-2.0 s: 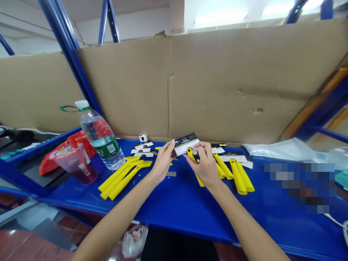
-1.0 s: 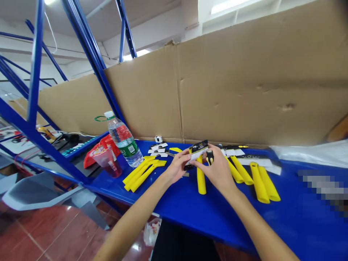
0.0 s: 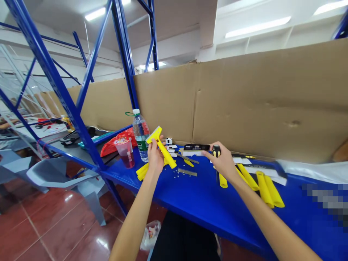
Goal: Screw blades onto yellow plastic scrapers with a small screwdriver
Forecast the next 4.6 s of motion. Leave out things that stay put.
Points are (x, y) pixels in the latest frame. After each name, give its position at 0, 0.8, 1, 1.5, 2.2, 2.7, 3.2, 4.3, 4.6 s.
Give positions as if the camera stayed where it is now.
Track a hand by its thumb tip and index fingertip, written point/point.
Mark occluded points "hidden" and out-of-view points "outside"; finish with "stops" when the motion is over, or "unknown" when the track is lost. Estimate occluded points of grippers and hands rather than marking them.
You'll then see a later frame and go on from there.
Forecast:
small black and yellow screwdriver: (216, 152) (215, 146) (213, 153) (209, 157) (205, 158) stops
yellow plastic scraper: (162, 147) (182, 183) stops
black and white card sleeve: (196, 149) (172, 146) stops
left hand: (156, 136)/(158, 135) (189, 167)/(190, 169) (191, 170)/(191, 168) (193, 172)/(191, 171) (192, 172)/(189, 175) (193, 172)/(190, 175) (195, 171)/(188, 175) (193, 170)/(188, 174) (191, 169)/(187, 174)
right hand: (202, 149)/(212, 151) (213, 139)/(220, 136) (212, 148)/(219, 144) (207, 154)/(213, 148) (200, 157)/(205, 151) (200, 153)/(206, 154) (201, 159)/(199, 157) (203, 157)/(205, 155) (202, 154)/(205, 155)

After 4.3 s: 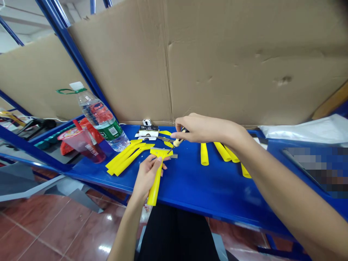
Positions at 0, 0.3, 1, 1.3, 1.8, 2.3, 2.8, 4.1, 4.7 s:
small black and yellow screwdriver: (178, 141) (178, 140) (175, 137) (174, 137) (175, 135) (168, 138) stops
right hand: (176, 139)/(179, 136) (175, 136)/(179, 136) (171, 140)/(170, 133) (172, 140)/(173, 133) (172, 135)/(176, 132) (165, 138)/(168, 135) (166, 143)/(167, 138) (161, 136)/(163, 135) (162, 136)/(161, 131)

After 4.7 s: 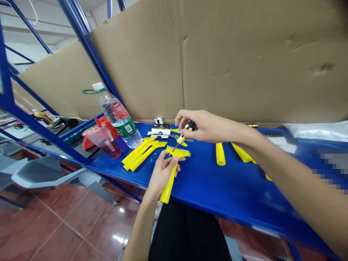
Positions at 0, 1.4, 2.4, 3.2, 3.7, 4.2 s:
small black and yellow screwdriver: (183, 135) (183, 133) (199, 117) (206, 119) (206, 119) (195, 127)
yellow plastic scraper: (171, 174) (170, 175) (169, 172) (170, 155) (171, 153) (177, 152)
left hand: (182, 155)/(175, 154) (181, 155)/(175, 153) (182, 153)/(177, 150) (171, 158)/(173, 140) (173, 157)/(175, 153) (179, 160)/(184, 157)
right hand: (178, 133)/(177, 128) (179, 137)/(178, 132) (194, 123)/(197, 119) (200, 124)/(203, 120) (200, 123)/(203, 120) (192, 129)/(193, 128)

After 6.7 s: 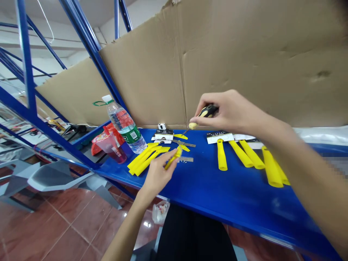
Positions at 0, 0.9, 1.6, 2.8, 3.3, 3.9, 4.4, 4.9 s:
small black and yellow screwdriver: (198, 120) hidden hidden outside (284, 152) (216, 143) (212, 134) (211, 139)
yellow plastic scraper: (171, 161) (148, 157) (152, 156) (148, 162) stops
yellow plastic scraper: (221, 154) (221, 154) (221, 154) (221, 154) (221, 154) (222, 150) (203, 119) (192, 126)
black and white card sleeve: (220, 137) (220, 137) (220, 137) (220, 137) (220, 137) (213, 134) (201, 127) (200, 134)
left hand: (177, 158)/(179, 154) (158, 138)/(157, 145) (153, 142)/(151, 144) unknown

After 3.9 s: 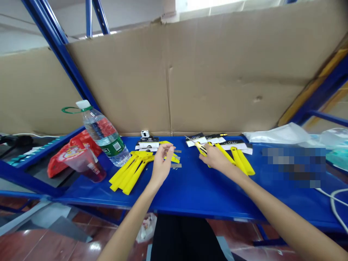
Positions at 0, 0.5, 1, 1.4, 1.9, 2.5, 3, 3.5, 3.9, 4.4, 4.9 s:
small black and yellow screwdriver: (200, 148) (198, 141) (198, 146) (197, 148) (208, 140) (203, 143) (203, 146) (200, 145) (189, 136) (190, 134) (215, 152)
yellow plastic scraper: (204, 154) (190, 128) (181, 134) (181, 137) (180, 141) (176, 139) (176, 141) (158, 141) (156, 143) (183, 180) (179, 179)
black and white card sleeve: (196, 140) (187, 134) (187, 141) (186, 143) (187, 142) (183, 144) (181, 146) (181, 151) (175, 142) (170, 140) (170, 140)
left hand: (172, 147)/(171, 146) (178, 130)/(180, 131) (189, 148)/(183, 137) (186, 140)/(184, 137) (184, 137)/(181, 137) (174, 133)/(171, 134) (176, 134)/(176, 136) (150, 129)/(158, 132) (149, 131)/(154, 138) (191, 174)/(186, 169) (191, 177)/(180, 167)
right hand: (201, 156)/(203, 153) (194, 143)/(198, 142) (189, 151)/(193, 144) (189, 152)/(191, 146) (198, 142)/(201, 142) (196, 149)/(200, 145) (195, 150)/(195, 146) (194, 148)/(196, 149) (183, 142)/(186, 140) (183, 138)/(186, 137) (214, 149)/(217, 152)

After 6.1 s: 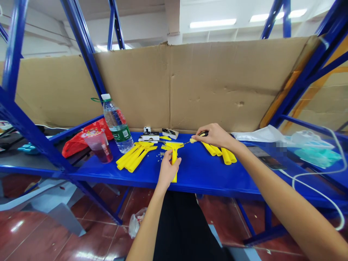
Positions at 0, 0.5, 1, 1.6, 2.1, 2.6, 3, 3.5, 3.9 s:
small black and yellow screwdriver: (196, 138) (195, 138) (186, 137) (179, 138) (176, 140) (174, 136) (179, 136) (176, 135) (175, 135)
yellow plastic scraper: (174, 160) (174, 160) (165, 162) (161, 164) stops
left hand: (182, 157)/(175, 151) (182, 157)/(175, 151) (171, 159)/(166, 153) (169, 160)/(166, 158) (171, 161)/(167, 158) stops
right hand: (193, 136)/(196, 139) (192, 136)/(195, 139) (186, 142)/(183, 139) (177, 142)/(178, 140) (170, 134)/(176, 136) (170, 137)/(171, 134) (180, 140)/(177, 134) (173, 136)/(173, 133) (171, 136)/(168, 130)

